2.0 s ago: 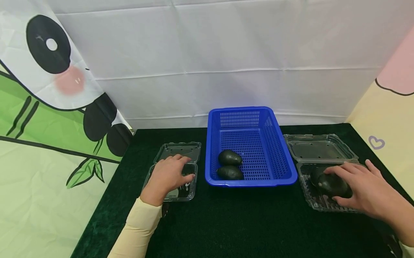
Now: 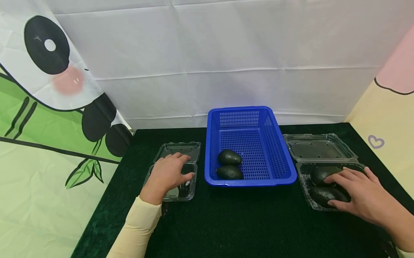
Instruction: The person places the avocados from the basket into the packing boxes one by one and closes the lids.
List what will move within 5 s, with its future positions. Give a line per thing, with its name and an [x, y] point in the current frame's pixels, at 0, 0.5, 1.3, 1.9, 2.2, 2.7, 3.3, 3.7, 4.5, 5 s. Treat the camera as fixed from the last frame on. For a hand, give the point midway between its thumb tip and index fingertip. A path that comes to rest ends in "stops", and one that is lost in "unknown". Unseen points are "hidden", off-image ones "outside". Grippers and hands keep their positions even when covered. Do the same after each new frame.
left hand: [187, 166] [190, 161] [211, 150] [222, 150] [226, 149] [229, 151] [229, 152] [227, 154] [226, 156] [228, 152]

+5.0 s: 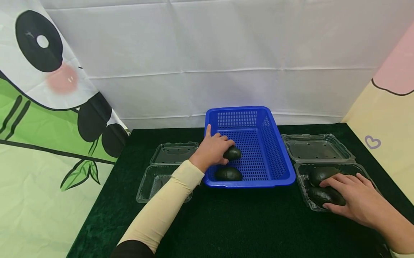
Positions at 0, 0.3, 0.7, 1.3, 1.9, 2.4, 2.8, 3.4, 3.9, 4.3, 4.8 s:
dark green avocado: [230, 153] [229, 151] [226, 147] [220, 142] [200, 138] [189, 141] [180, 146] [167, 154] [160, 159] [158, 163] [160, 167]
left hand: [226, 153] [225, 151] [222, 146] [216, 142] [196, 138] [184, 140] [175, 145] [163, 153] [156, 159] [154, 163] [156, 167]

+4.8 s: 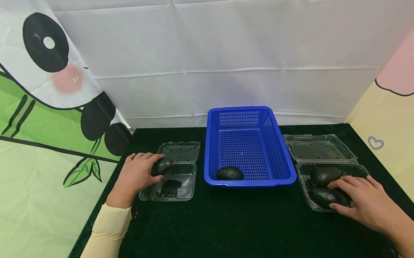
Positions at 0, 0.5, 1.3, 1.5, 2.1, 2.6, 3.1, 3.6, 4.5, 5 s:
dark green avocado: [162, 166] [163, 169] [164, 174] [164, 173] [165, 175] [165, 177] [166, 180] [164, 183] stops
left hand: [158, 166] [159, 169] [159, 172] [159, 172] [160, 172] [161, 172] [162, 172] [165, 169] [191, 156] [215, 159]

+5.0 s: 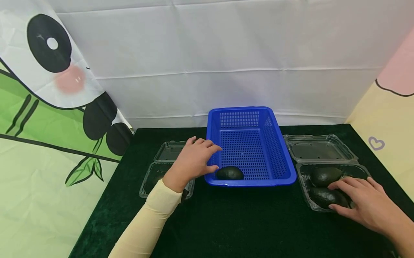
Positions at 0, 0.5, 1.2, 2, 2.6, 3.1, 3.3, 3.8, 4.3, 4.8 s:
dark green avocado: [230, 173] [230, 173] [230, 173] [231, 172] [233, 172] [233, 172] [233, 169] [233, 160] [230, 154] [223, 149]
left hand: [215, 159] [228, 164] [231, 169] [231, 171] [232, 172] [233, 171] [233, 167] [232, 159] [229, 154] [221, 149]

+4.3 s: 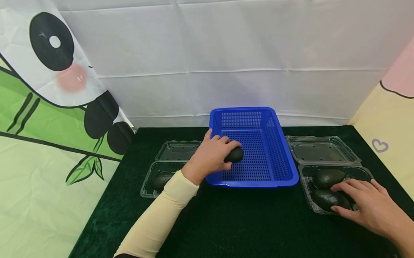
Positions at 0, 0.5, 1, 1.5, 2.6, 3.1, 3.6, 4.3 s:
dark green avocado: [232, 154] [225, 150] [213, 144] [200, 143] [179, 156] [180, 163] [180, 169] [181, 174]
left hand: [230, 154] [223, 150] [211, 144] [197, 143] [176, 154] [177, 162] [179, 167] [178, 170]

